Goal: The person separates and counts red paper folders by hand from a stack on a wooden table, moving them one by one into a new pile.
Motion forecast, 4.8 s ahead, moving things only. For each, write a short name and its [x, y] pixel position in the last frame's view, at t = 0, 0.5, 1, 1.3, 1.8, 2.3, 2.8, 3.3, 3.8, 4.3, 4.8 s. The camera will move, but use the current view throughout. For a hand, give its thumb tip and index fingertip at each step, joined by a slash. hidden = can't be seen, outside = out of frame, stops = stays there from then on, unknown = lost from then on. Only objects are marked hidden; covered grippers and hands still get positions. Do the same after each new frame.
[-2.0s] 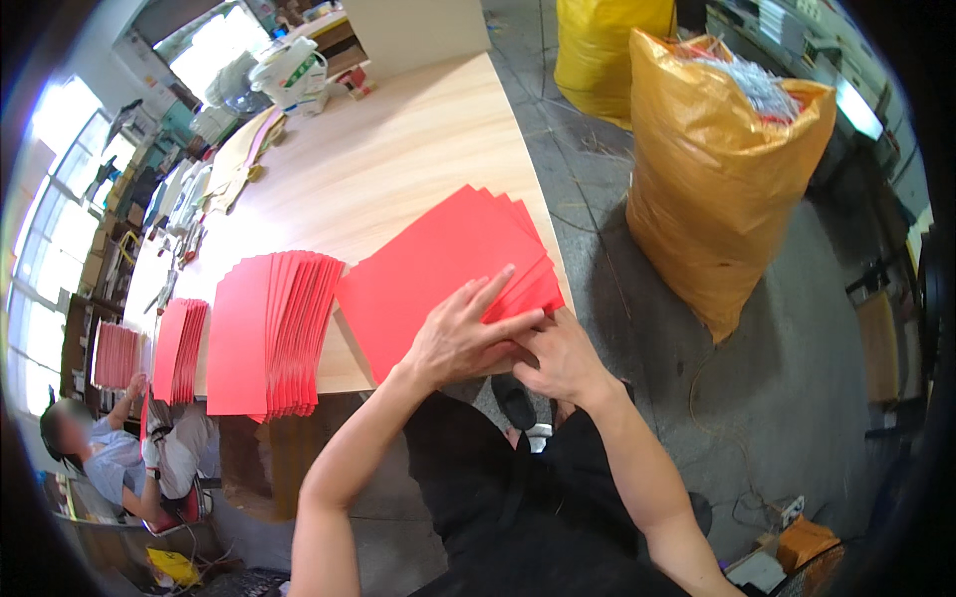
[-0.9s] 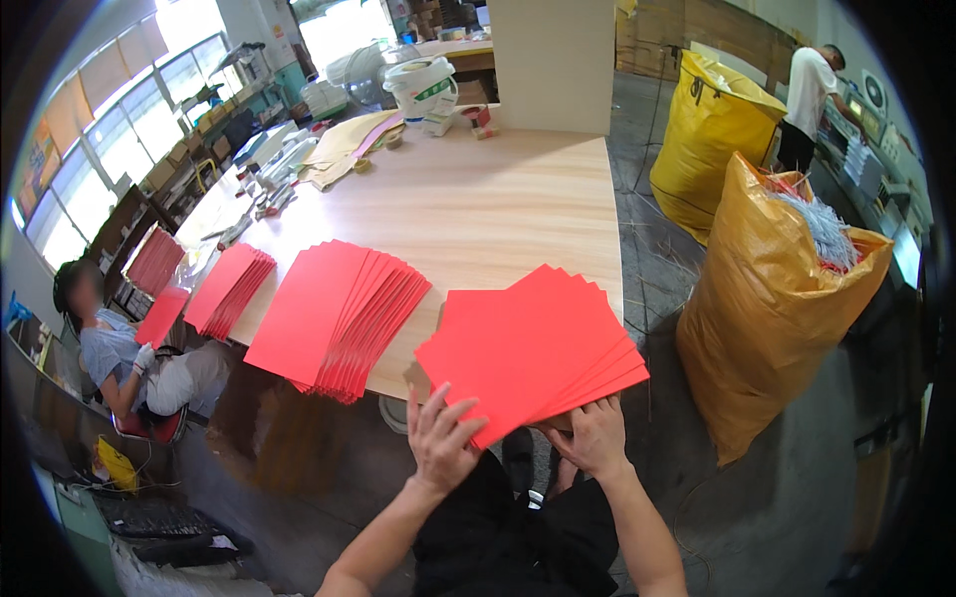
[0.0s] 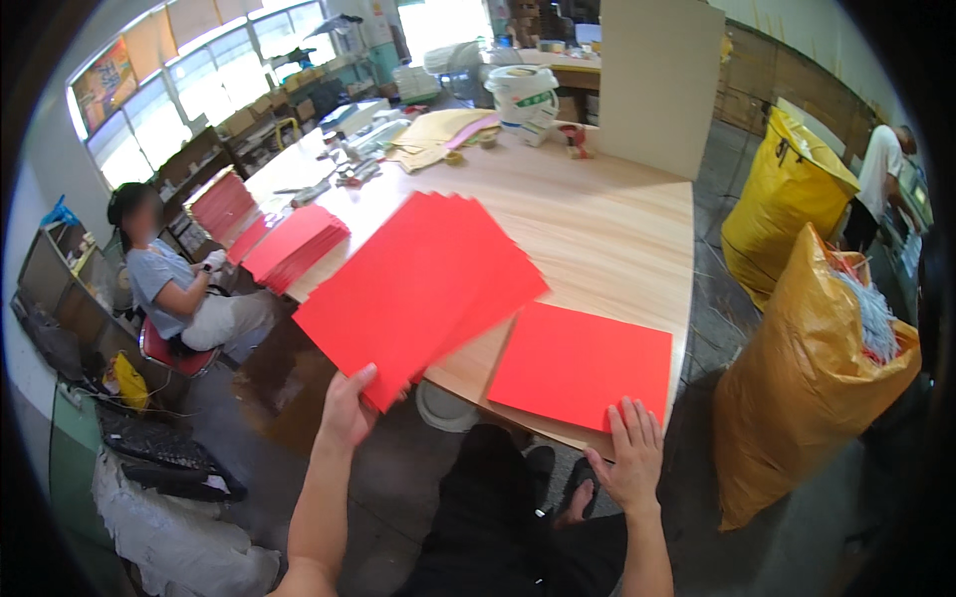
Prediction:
bunch of red paper folders: [418, 290] [389, 282] stops
bunch of red paper folders: [583, 367] [583, 367] [583, 367] [583, 367] [598, 385] [603, 383] [604, 382] [609, 382] stops
left hand: [368, 364]/[385, 354] [352, 326]/[367, 323] [325, 363]/[345, 367] [474, 385]/[472, 376] [500, 405]/[492, 389] [604, 417]/[614, 411] [607, 422]/[623, 405] [601, 445]/[622, 406] [604, 427]/[627, 405] [603, 442]/[622, 404] [602, 455]/[635, 414]
right hand: [591, 451]/[615, 409] [594, 452]/[618, 411] [620, 444]/[644, 416] [664, 432]/[667, 434] [657, 446]/[657, 456] [658, 449]/[668, 469] [658, 417]/[648, 442] [668, 409]/[659, 434] [663, 407]/[657, 432] [675, 411]/[665, 438] [613, 457]/[619, 432]

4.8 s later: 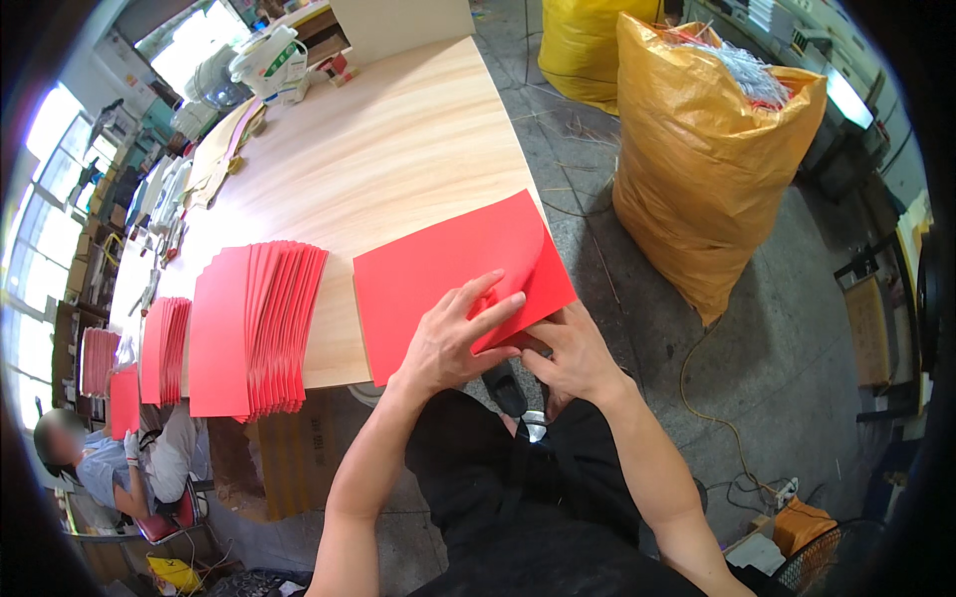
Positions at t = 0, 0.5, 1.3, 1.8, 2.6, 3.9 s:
bunch of red paper folders: [460, 282] [456, 280] [441, 280] [440, 281] [441, 280] [449, 282]
left hand: [514, 353]/[515, 294] [509, 331]/[502, 296] [488, 315]/[505, 298] [512, 345]/[505, 300] [490, 315]/[506, 282] [509, 340]/[499, 295]
right hand: [525, 349]/[512, 321] [529, 340]/[521, 318] [542, 274]/[554, 302] [546, 272]/[556, 305] [532, 282]/[553, 307] [566, 321]/[573, 323]

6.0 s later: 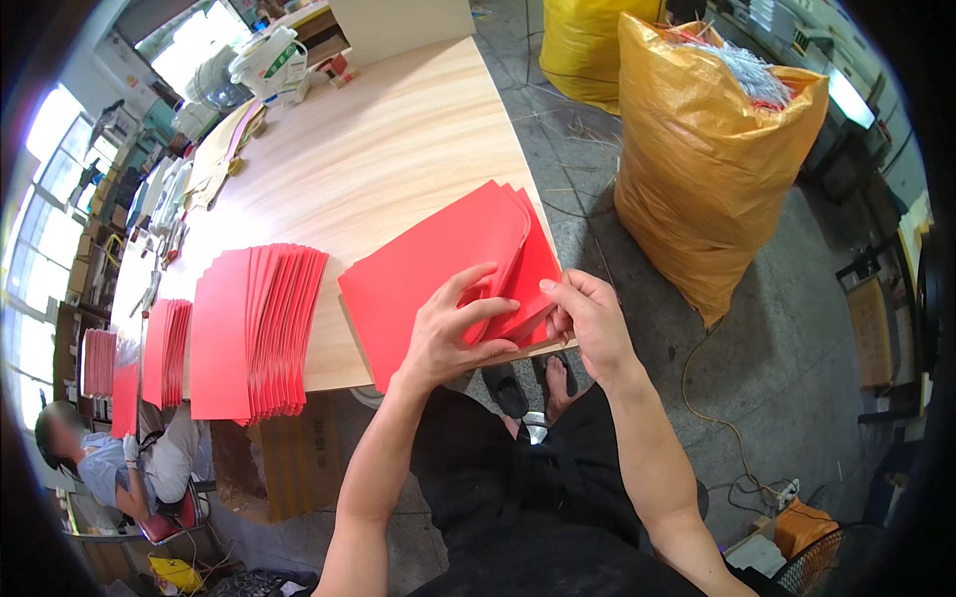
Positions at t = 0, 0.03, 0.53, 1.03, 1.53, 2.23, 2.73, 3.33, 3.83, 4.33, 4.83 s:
left hand: [516, 347]/[513, 303] [516, 347]/[513, 304] [497, 324]/[515, 296] [515, 347]/[513, 301] [515, 348]/[515, 299] [516, 330]/[517, 289] [496, 318]/[526, 291] [522, 348]/[519, 299] [520, 349]/[519, 298] [510, 327]/[519, 301] [515, 342]/[517, 300]
right hand: [544, 280]/[560, 308] [544, 279]/[559, 308] [539, 282]/[555, 312] [547, 274]/[553, 307] [536, 337]/[534, 310] [567, 326]/[574, 317] [543, 289]/[561, 315] [548, 276]/[555, 311] [573, 263]/[559, 316] [546, 278]/[553, 311] [571, 288]/[575, 307]

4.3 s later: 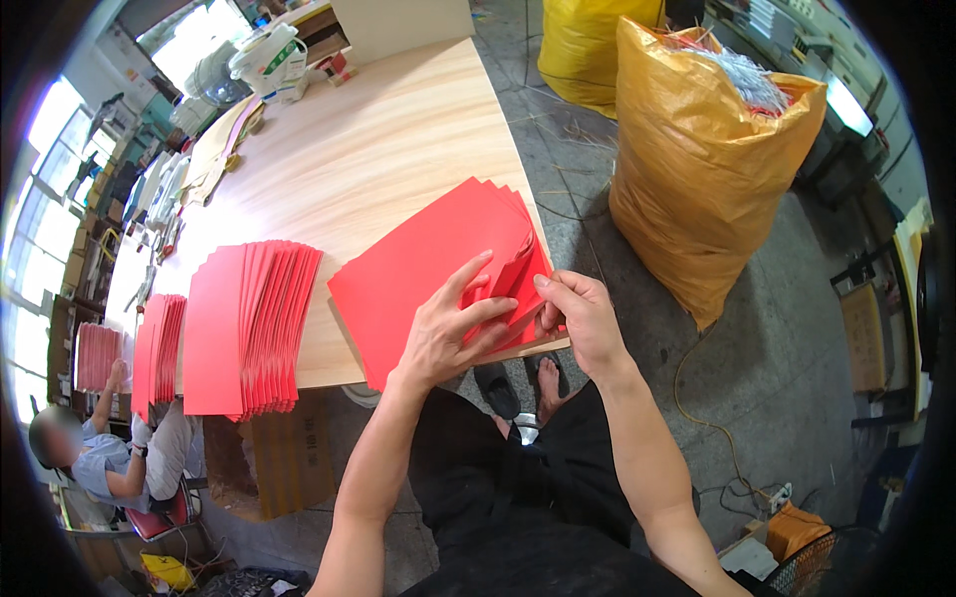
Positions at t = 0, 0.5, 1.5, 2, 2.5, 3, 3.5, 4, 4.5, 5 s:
left hand: [503, 326]/[511, 300] [508, 341]/[510, 299] [516, 328]/[513, 271] [492, 312]/[523, 286] [516, 339]/[519, 294] [515, 343]/[518, 296] [496, 318]/[518, 297] [515, 343]/[519, 299] [516, 341]/[519, 299] [512, 352]/[530, 290]
right hand: [539, 277]/[545, 311] [564, 288]/[567, 307] [571, 322]/[584, 324] [536, 295]/[552, 310] [543, 281]/[553, 310] [547, 280]/[550, 312] [542, 286]/[548, 312] [547, 281]/[548, 309] [585, 295]/[583, 304] [526, 359]/[508, 327]

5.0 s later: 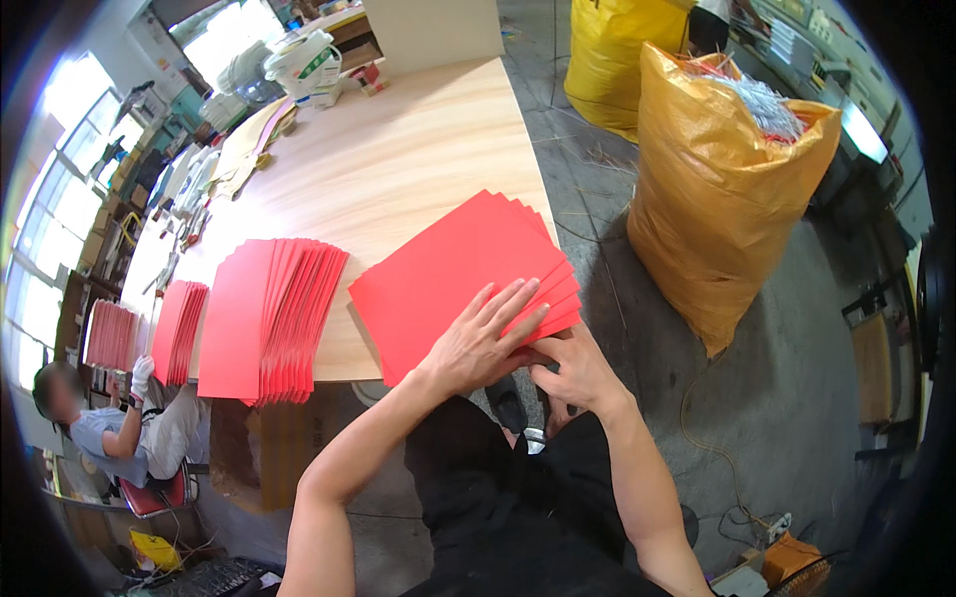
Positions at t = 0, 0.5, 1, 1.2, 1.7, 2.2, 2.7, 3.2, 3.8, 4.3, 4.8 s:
bunch of red paper folders: [462, 284] [462, 286] [483, 316] [455, 314] [230, 316] [246, 318] stops
bunch of red paper folders: hidden hidden hidden hidden [467, 301] [467, 301] [468, 303] [487, 302] stops
left hand: [523, 361]/[544, 303] [388, 382]/[390, 366] [428, 402]/[440, 390] [424, 401]/[428, 377] [227, 387]/[233, 372] [229, 407]/[246, 400] [395, 377]/[404, 380] [443, 343]/[439, 339] [507, 327]/[515, 316] [530, 362]/[524, 314] [522, 346]/[516, 297]
right hand: [536, 368]/[521, 337] [522, 376]/[524, 341] [531, 373]/[531, 346] [534, 365]/[530, 335] [532, 364]/[529, 324] [553, 351]/[557, 318] [581, 324]/[593, 340] [601, 324]/[602, 345] [560, 303]/[576, 327] [572, 285]/[579, 318] [568, 289]/[582, 327]

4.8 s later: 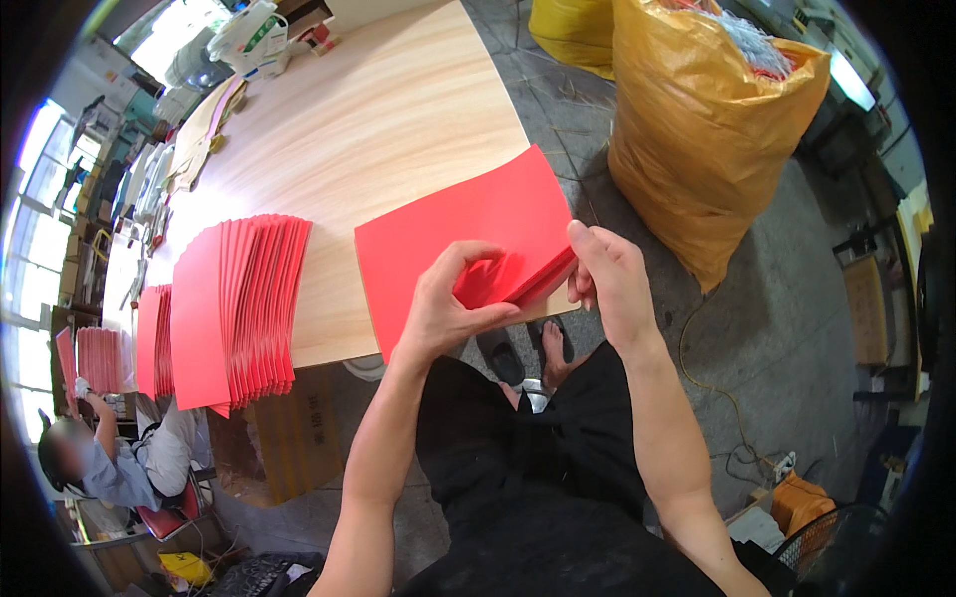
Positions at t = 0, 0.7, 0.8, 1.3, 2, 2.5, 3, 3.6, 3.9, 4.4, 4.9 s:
left hand: [514, 301]/[501, 245] [521, 316]/[513, 260] [520, 314]/[510, 257] [526, 317]/[537, 267] [525, 298]/[517, 268] [507, 284]/[512, 245] [528, 312]/[524, 267] [527, 317]/[523, 264] [507, 283]/[526, 248] [529, 315]/[520, 262] [525, 312]/[522, 261]
right hand: [563, 231]/[582, 275] [568, 226]/[578, 269] [584, 227]/[588, 273] [542, 325]/[527, 303] [560, 301]/[556, 286] [568, 254]/[593, 273] [555, 227]/[560, 264] [564, 224]/[567, 273] [550, 237]/[564, 275] [559, 226]/[574, 268] [564, 227]/[571, 274]

